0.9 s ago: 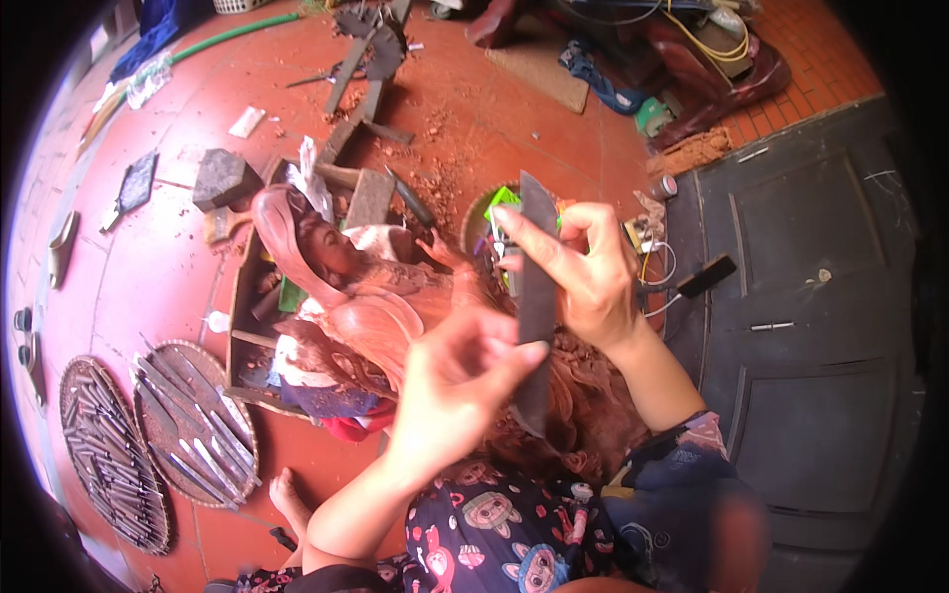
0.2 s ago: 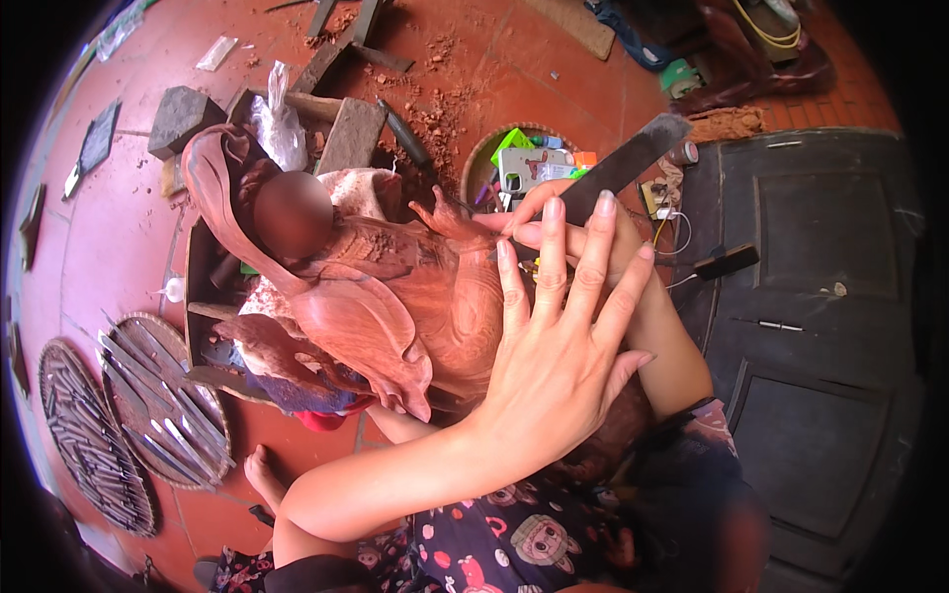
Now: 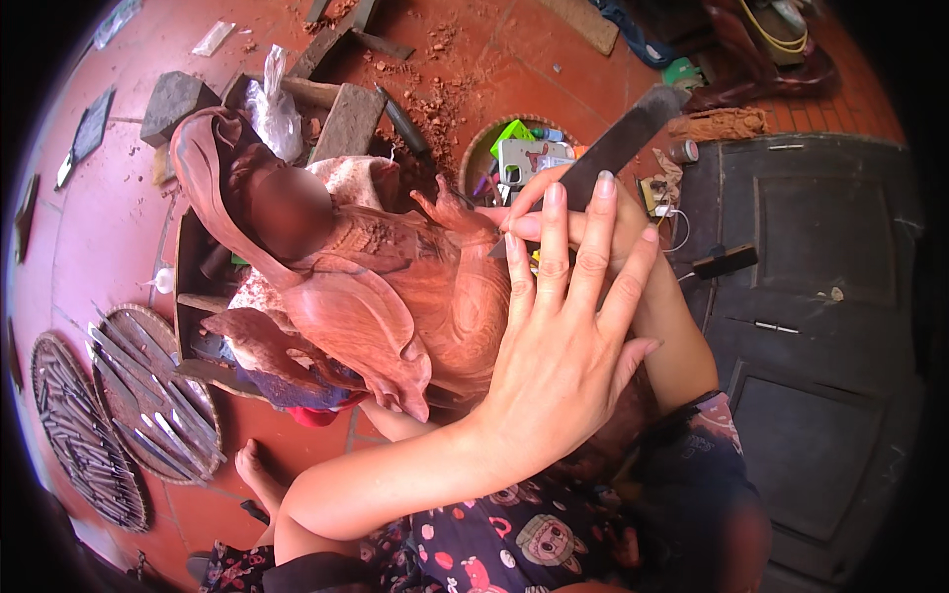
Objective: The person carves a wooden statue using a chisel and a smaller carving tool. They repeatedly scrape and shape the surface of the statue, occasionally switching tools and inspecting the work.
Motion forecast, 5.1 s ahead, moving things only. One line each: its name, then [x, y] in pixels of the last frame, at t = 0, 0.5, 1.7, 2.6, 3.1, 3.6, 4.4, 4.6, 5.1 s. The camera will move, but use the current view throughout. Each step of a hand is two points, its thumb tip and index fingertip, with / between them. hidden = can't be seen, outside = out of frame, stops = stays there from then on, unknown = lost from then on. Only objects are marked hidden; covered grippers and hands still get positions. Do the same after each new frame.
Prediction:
flat dark steel carving blade: [602, 160] [604, 165] [586, 123] [596, 160] [595, 171] [597, 159] [595, 116] [621, 146] [591, 147]
left hand: [638, 346]/[647, 234] [630, 344]/[642, 237] [657, 338]/[643, 192] [637, 339]/[626, 213] [627, 338]/[621, 214] [638, 339]/[626, 208] [654, 320]/[608, 172] [668, 391]/[678, 242] [649, 430]/[617, 266]
right hand: [520, 219]/[511, 217] [524, 215]/[515, 217] [511, 214]/[514, 207] [525, 211]/[517, 208] [547, 218]/[527, 217] [536, 214]/[518, 214] [533, 200]/[516, 196] [547, 194]/[519, 173] [530, 206]/[524, 186]

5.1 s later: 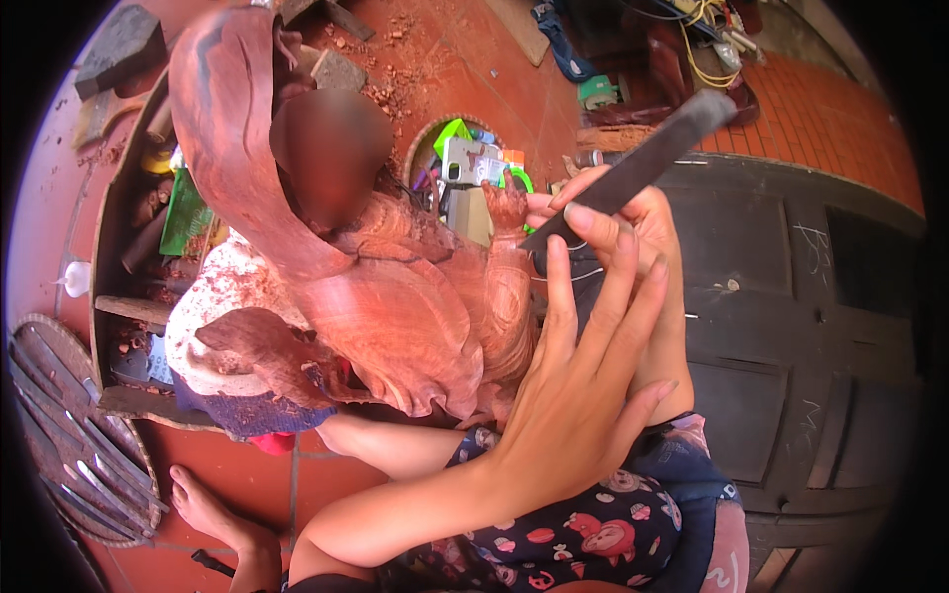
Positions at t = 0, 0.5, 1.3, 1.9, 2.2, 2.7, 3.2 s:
flat dark steel carving blade: [630, 172] [632, 164] [564, 132] [534, 131] [515, 126] [613, 145] [582, 122]
left hand: [657, 385]/[653, 263] [650, 376]/[624, 238] [654, 383]/[567, 229] [674, 421]/[536, 233] [673, 413]/[520, 219] [670, 404]/[607, 233] [658, 369]/[572, 212]
right hand: [571, 209]/[558, 190] [531, 218]/[539, 195] [497, 214]/[508, 183] [487, 213]/[495, 177] [485, 212]/[490, 175] [516, 220]/[538, 183] [529, 204]/[529, 180]

